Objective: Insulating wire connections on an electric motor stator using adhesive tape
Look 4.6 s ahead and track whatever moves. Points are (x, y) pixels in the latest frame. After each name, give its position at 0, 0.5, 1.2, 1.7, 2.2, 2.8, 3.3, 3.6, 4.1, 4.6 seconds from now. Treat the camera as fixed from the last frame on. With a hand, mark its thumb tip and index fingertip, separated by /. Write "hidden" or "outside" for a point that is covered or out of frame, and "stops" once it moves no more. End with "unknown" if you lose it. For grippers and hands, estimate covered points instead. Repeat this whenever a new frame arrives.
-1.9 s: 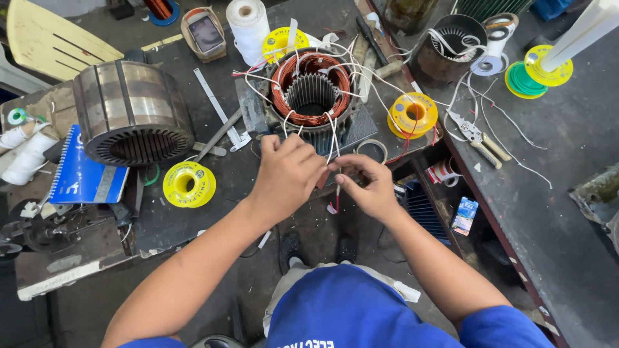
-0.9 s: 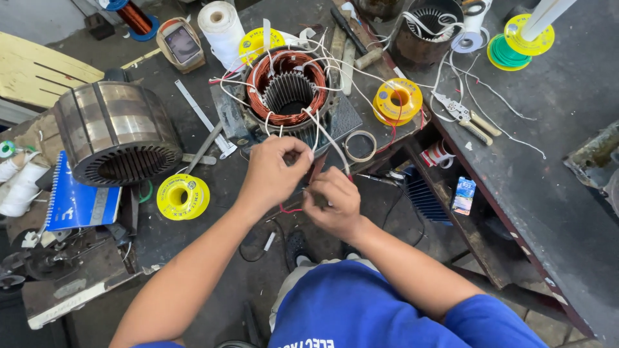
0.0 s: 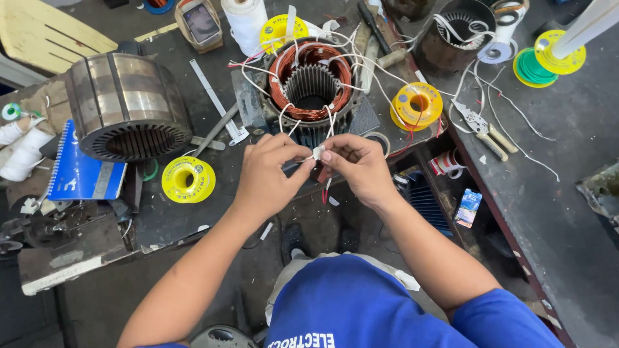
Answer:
white sleeved lead wires: (323, 147) (322, 144) (321, 149) (319, 154) (308, 160) (315, 156) (313, 155) (312, 155) (312, 158) (306, 159)

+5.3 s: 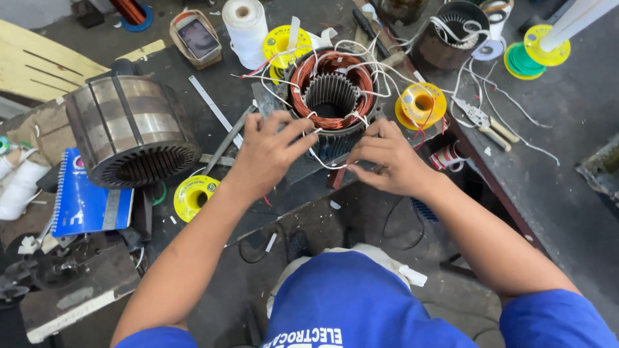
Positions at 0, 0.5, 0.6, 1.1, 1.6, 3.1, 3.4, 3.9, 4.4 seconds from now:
left hand: (300, 138)/(314, 138) (328, 158)/(320, 156) (333, 161)/(321, 161) (330, 164)/(323, 167) (333, 168)/(329, 171) (318, 159)/(306, 162) (315, 156)/(302, 164) (325, 166)/(316, 166) (323, 164)/(314, 167)
right hand: (345, 168)/(348, 165) (351, 163)/(352, 161) (353, 162)/(355, 160) (346, 171)/(349, 168) (347, 168)/(346, 166) (324, 168)/(330, 167) (330, 168)/(335, 166) stops

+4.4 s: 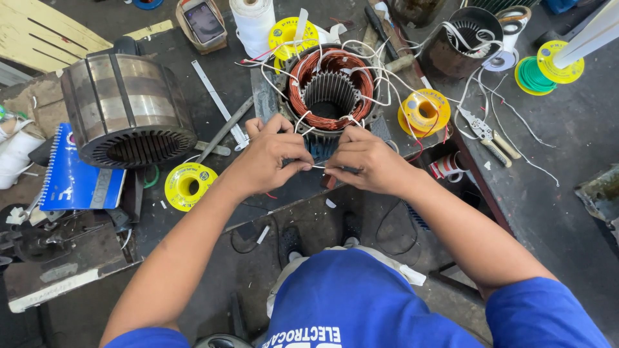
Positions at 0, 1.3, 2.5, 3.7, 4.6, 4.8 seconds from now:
masking tape roll: (391, 148) (391, 148) (391, 148) (390, 172) (384, 210) (394, 226)
dark square base plate: (319, 163) (363, 146) (344, 175) stops
white sleeved lead wires: (318, 167) (356, 159) (356, 159) hidden hidden hidden
left hand: (315, 165)/(305, 167) (320, 182)/(291, 152) (314, 209)/(311, 171) (349, 217)/(350, 206) (384, 218)/(386, 217) (390, 222)/(398, 202)
right hand: (324, 170)/(326, 169) (368, 161)/(378, 121) (353, 182)/(347, 169) (393, 193)/(394, 188) (385, 228)/(387, 217) (394, 225)/(395, 224)

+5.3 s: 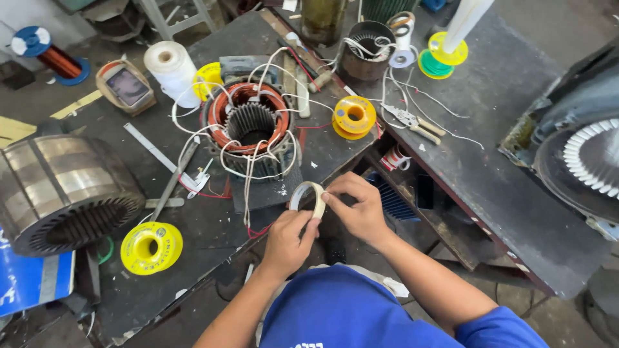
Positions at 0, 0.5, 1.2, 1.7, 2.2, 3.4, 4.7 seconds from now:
masking tape roll: (308, 201) (302, 186) (297, 174) (319, 133) (328, 157) (321, 153) (321, 153)
strip of masking tape: hidden hidden (354, 177) (363, 177) (364, 183) (387, 207) (328, 220)
left hand: (317, 219)/(318, 228) (311, 198)/(316, 207) (318, 193)/(313, 192) (347, 171)/(342, 161) (359, 183)/(346, 183) (277, 171)/(268, 147) (313, 204)/(313, 206)
right hand: (322, 194)/(324, 193) (336, 185)/(339, 184) (378, 173)/(378, 174) (414, 178)/(414, 155) (365, 178)/(365, 183) (380, 207)/(387, 202) (332, 215)/(322, 190)

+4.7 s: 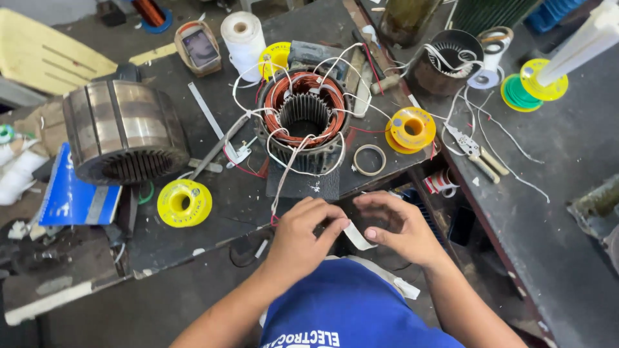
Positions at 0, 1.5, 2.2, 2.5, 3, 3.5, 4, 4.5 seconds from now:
strip of masking tape: (357, 237) (318, 190) (316, 191) (315, 175) (310, 157) (313, 155) (329, 193) (322, 188)
white sleeved lead wires: hidden (322, 172) (324, 174) (324, 170) (309, 139) (304, 139) (332, 178) (325, 169)
left hand: (347, 218)/(347, 219) (304, 172)/(315, 167) (307, 175)/(313, 171) (303, 170)/(308, 173) (311, 163)/(306, 168) (305, 170)/(300, 174) (313, 189)/(318, 187) (315, 175)/(313, 174)
right hand: (362, 232)/(359, 203) (319, 179)/(331, 175) (325, 183)/(341, 176) (326, 179)/(339, 166) (313, 140)/(305, 128) (312, 159)/(321, 119) (336, 203)/(343, 177) (332, 196)/(336, 177)

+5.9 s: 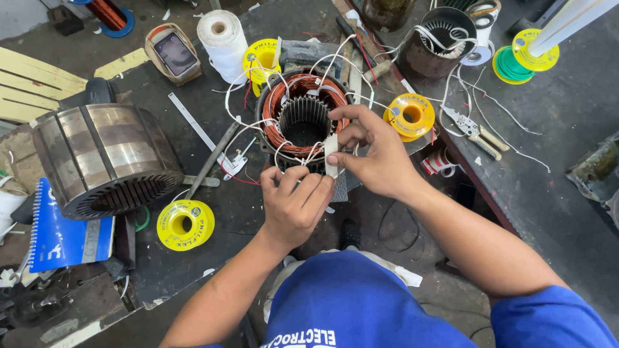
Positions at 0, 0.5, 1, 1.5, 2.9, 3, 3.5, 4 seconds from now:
strip of masking tape: (331, 156) (349, 194) (340, 180) (335, 181) (349, 195) (350, 198) (339, 188) (341, 184)
white sleeved lead wires: (319, 150) (348, 176) (348, 169) (324, 160) (347, 177) (348, 180) (342, 178) (337, 176)
left hand: (331, 178)/(329, 180) (334, 189)/(336, 185) (331, 182)/(331, 192) (330, 180)/(327, 191) (336, 192)/(337, 189) (339, 202)/(338, 195) (328, 186)/(325, 196) (330, 185)/(325, 187)
right hand: (325, 162)/(330, 117) (357, 198)/(364, 177) (357, 190)/(356, 177) (334, 162)/(316, 144) (357, 201)/(354, 154) (358, 203)/(356, 164) (347, 197)/(343, 168) (350, 176)/(352, 172)

